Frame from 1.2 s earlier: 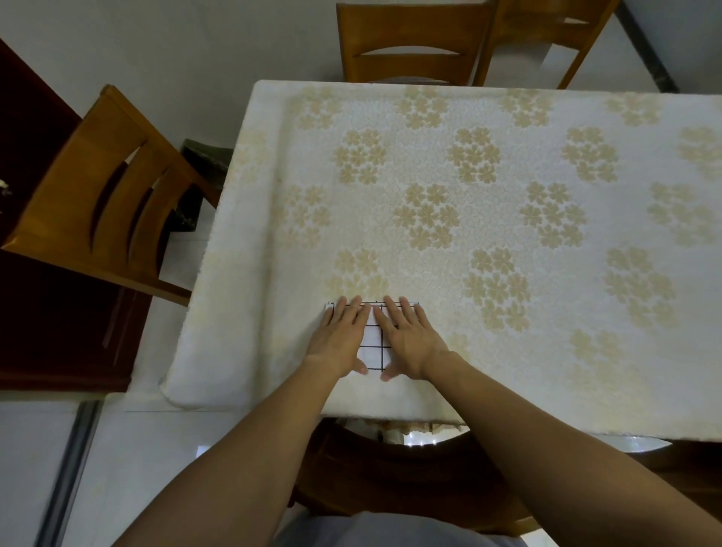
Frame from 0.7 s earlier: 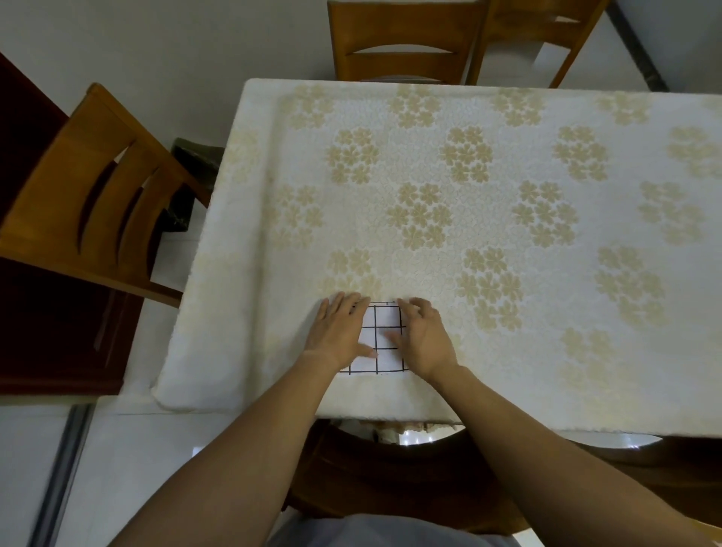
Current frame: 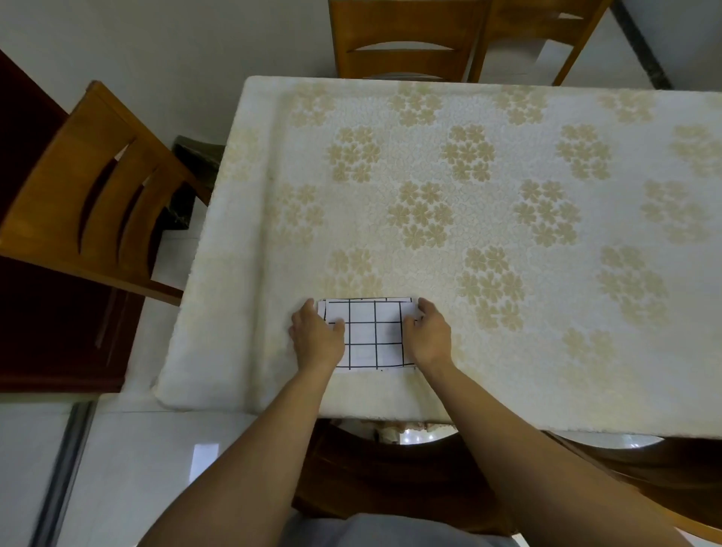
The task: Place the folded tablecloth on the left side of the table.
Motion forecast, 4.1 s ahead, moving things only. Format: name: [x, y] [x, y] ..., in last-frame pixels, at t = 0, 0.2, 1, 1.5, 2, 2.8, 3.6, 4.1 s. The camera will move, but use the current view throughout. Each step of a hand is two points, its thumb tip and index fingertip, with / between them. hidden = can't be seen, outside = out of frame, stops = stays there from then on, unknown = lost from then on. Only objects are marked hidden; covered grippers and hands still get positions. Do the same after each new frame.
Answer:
left hand: [340, 318]/[308, 300] [383, 370]/[361, 305] [375, 366]/[373, 320] [384, 370]/[384, 330] [377, 351]/[366, 309] [362, 315]/[358, 290] [353, 302]/[359, 297] [351, 306]/[362, 291]
right hand: [410, 315]/[421, 299] [389, 295]/[387, 278] [379, 308]/[376, 304] [386, 302]/[379, 292] [377, 349]/[379, 311] [395, 316]/[391, 298] [396, 304]/[393, 301] [404, 308]/[397, 297]

